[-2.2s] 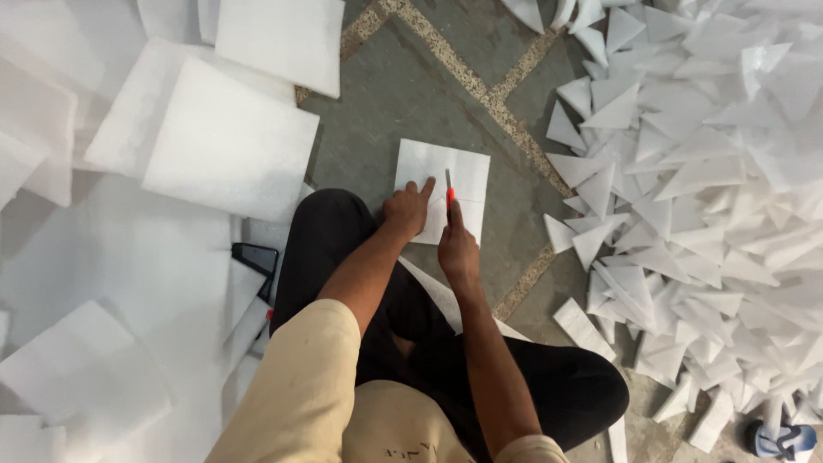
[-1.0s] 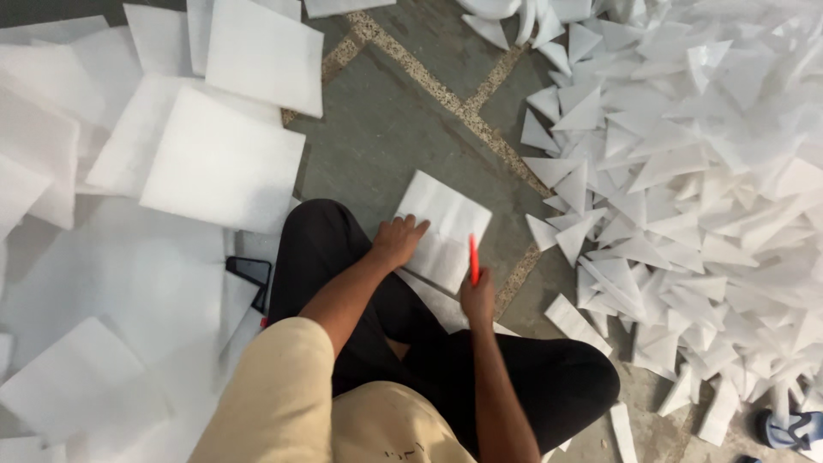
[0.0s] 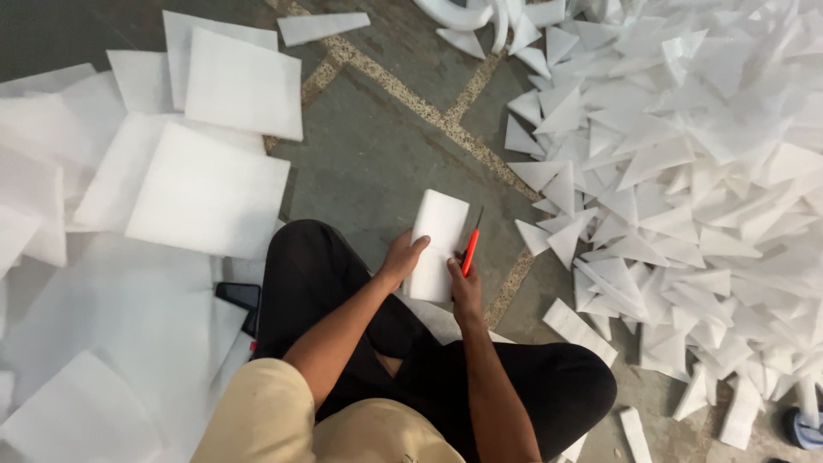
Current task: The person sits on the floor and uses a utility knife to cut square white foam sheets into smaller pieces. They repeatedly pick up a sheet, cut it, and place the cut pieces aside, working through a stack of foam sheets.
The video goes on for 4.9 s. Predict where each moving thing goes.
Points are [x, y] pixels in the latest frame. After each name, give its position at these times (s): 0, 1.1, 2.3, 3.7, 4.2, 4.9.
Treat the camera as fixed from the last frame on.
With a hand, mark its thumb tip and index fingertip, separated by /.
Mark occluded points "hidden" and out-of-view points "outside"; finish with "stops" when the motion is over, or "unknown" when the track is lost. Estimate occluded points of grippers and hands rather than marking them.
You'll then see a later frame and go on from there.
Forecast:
red utility knife: [471, 248] [447, 280] [527, 276] [509, 269] [524, 269] [441, 248]
square white foam sheet: [436, 244] [424, 279] [463, 274] hidden hidden hidden
square white foam sheet: [210, 192] [210, 192] [210, 192] [442, 201] [469, 271] [411, 197]
left hand: [429, 238]/[432, 231] [418, 296]/[418, 267] [494, 273]/[502, 254] [398, 200]/[394, 178] [447, 244]/[451, 249] [390, 218]/[401, 186]
right hand: [449, 258]/[447, 254] [431, 298]/[446, 274] [521, 279]/[503, 270] [494, 274]/[491, 272] [515, 273]/[502, 266] [441, 278]/[452, 253]

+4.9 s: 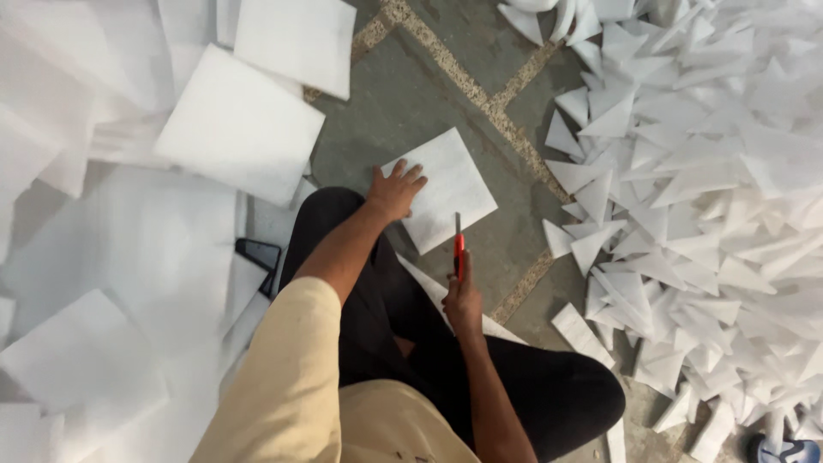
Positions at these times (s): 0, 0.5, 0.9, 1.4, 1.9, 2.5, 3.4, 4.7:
red utility knife: [459, 247] [445, 156] [441, 147] [443, 278] [448, 246] [437, 145] [442, 273] [443, 281]
left hand: [411, 206]/[428, 174] [419, 198]/[424, 172] [420, 207]/[424, 174] [418, 208]/[424, 175] [418, 218]/[419, 179] [416, 205]/[419, 171] [422, 224]/[413, 177] [416, 203]/[418, 185]
right hand: [454, 278]/[469, 254] [444, 187]/[449, 158] [442, 172]/[444, 146] [447, 305]/[449, 276] [450, 278]/[457, 248] [438, 171]/[442, 146] [444, 304]/[450, 274] [445, 313]/[450, 282]

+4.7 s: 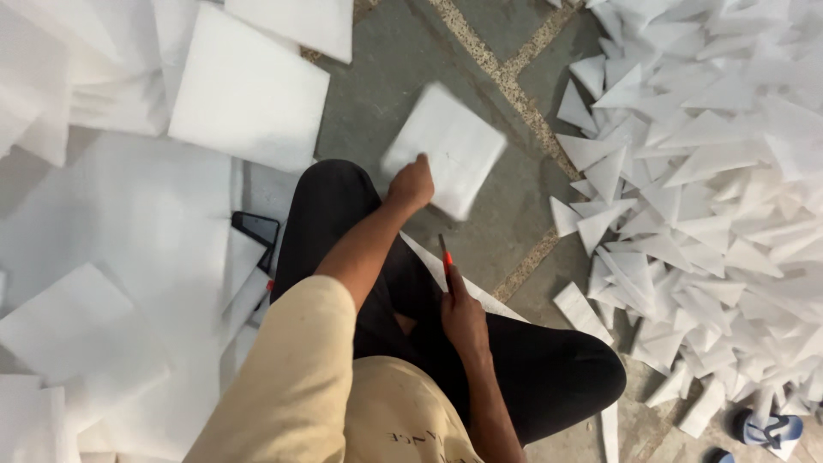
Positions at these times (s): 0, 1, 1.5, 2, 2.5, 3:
red utility knife: [447, 262] [447, 136] [445, 265] [500, 223] [497, 225] [482, 228]
square white foam sheet: [445, 150] [442, 160] [442, 162] [462, 195] [472, 216] [456, 220]
left hand: [420, 179]/[423, 160] [425, 193]/[429, 145] [424, 194]/[432, 149] [425, 204]/[437, 179] [479, 226]/[464, 197] [447, 214]/[452, 211]
right hand: [449, 295]/[455, 264] [446, 163]/[452, 137] [446, 297]/[453, 264] [485, 239]/[490, 234] [481, 237]/[475, 229] [463, 238]/[458, 230]

